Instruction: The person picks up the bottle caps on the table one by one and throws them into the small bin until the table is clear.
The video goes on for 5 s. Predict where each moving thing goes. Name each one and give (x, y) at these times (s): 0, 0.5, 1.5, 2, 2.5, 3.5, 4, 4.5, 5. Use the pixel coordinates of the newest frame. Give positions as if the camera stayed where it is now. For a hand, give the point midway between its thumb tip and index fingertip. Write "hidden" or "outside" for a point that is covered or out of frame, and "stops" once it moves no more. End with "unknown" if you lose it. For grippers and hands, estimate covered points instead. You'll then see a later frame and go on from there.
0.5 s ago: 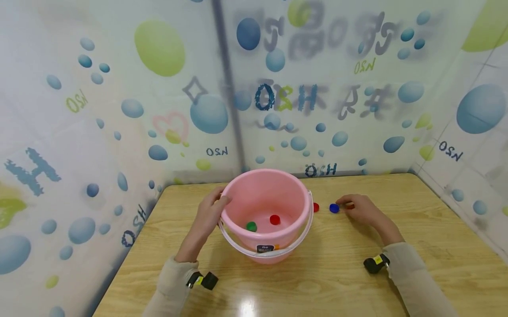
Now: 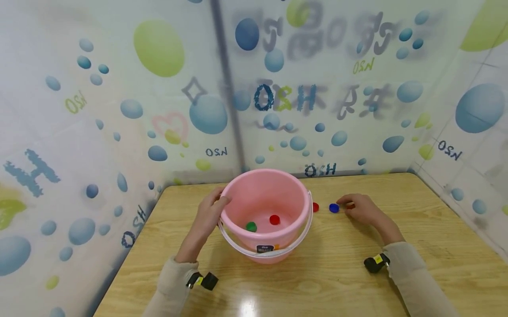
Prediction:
orange bottle cap: (349, 206) (349, 206) (353, 211) (353, 212) (352, 209) (352, 201) (351, 196) (348, 193) (346, 191)
right hand: (337, 207) (338, 208) (346, 214) (347, 215) (346, 211) (345, 202) (344, 197) (341, 195) (338, 193)

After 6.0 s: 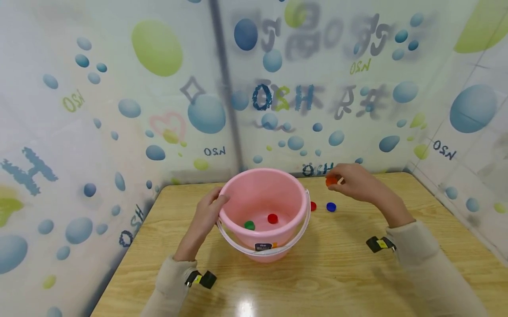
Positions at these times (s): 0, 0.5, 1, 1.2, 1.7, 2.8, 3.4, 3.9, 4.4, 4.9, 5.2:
orange bottle cap: (331, 181) (322, 177) (318, 172) (313, 173) (301, 176) (282, 176) (271, 177) (265, 178) (265, 177) (273, 226) (273, 226)
right hand: (324, 185) (314, 182) (309, 177) (306, 177) (294, 180) (275, 179) (264, 179) (259, 181) (257, 179) (261, 181) (263, 182)

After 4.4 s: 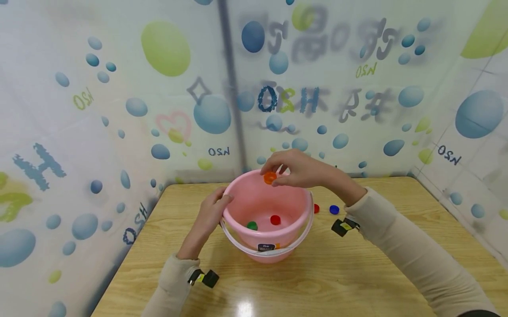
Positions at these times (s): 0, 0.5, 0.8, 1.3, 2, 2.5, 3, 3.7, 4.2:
orange bottle cap: (270, 178) (277, 227) stops
right hand: (262, 180) (266, 182) (268, 183) (277, 182) (290, 177) (304, 176) (316, 183) (323, 194) (328, 196)

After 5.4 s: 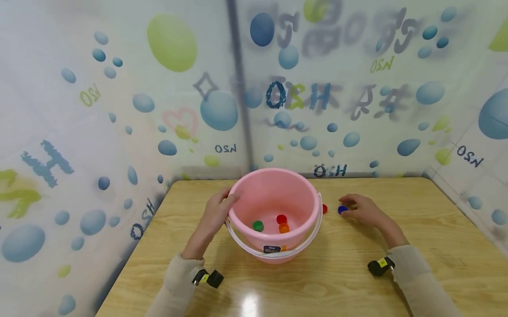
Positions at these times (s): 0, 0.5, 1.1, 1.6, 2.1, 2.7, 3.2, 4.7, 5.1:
blue bottle cap: (343, 210) (342, 210) (343, 210) (344, 209) (347, 206) (349, 203) (348, 200) (351, 192) (349, 194)
right hand: (335, 208) (335, 211) (335, 211) (336, 209) (339, 207) (340, 202) (340, 200) (344, 192) (342, 194)

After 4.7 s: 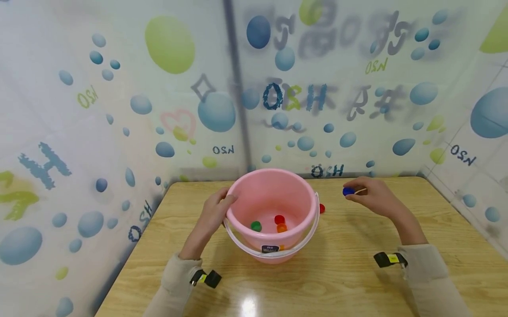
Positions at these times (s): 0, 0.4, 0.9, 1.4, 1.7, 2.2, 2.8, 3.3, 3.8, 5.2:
blue bottle cap: (348, 191) (346, 193) (348, 189) (347, 186) (345, 183) (345, 178) (349, 172) (353, 167) (348, 165) (318, 168)
right hand: (340, 192) (339, 193) (340, 190) (341, 187) (339, 185) (338, 181) (341, 174) (345, 169) (341, 166) (311, 170)

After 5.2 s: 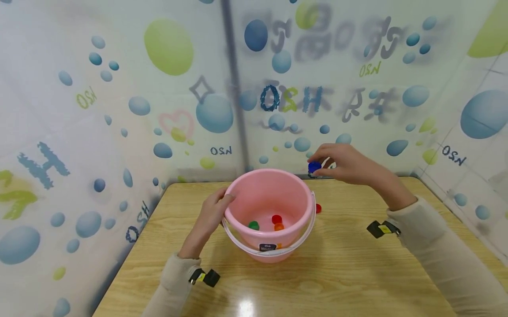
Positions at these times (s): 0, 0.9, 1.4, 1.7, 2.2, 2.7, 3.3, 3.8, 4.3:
blue bottle cap: (314, 167) (296, 171) (284, 172) (277, 172) (269, 175) (270, 175) (268, 230) hidden hidden
right hand: (308, 170) (289, 175) (277, 176) (270, 175) (262, 177) (263, 178) (265, 185) (267, 183) (278, 180)

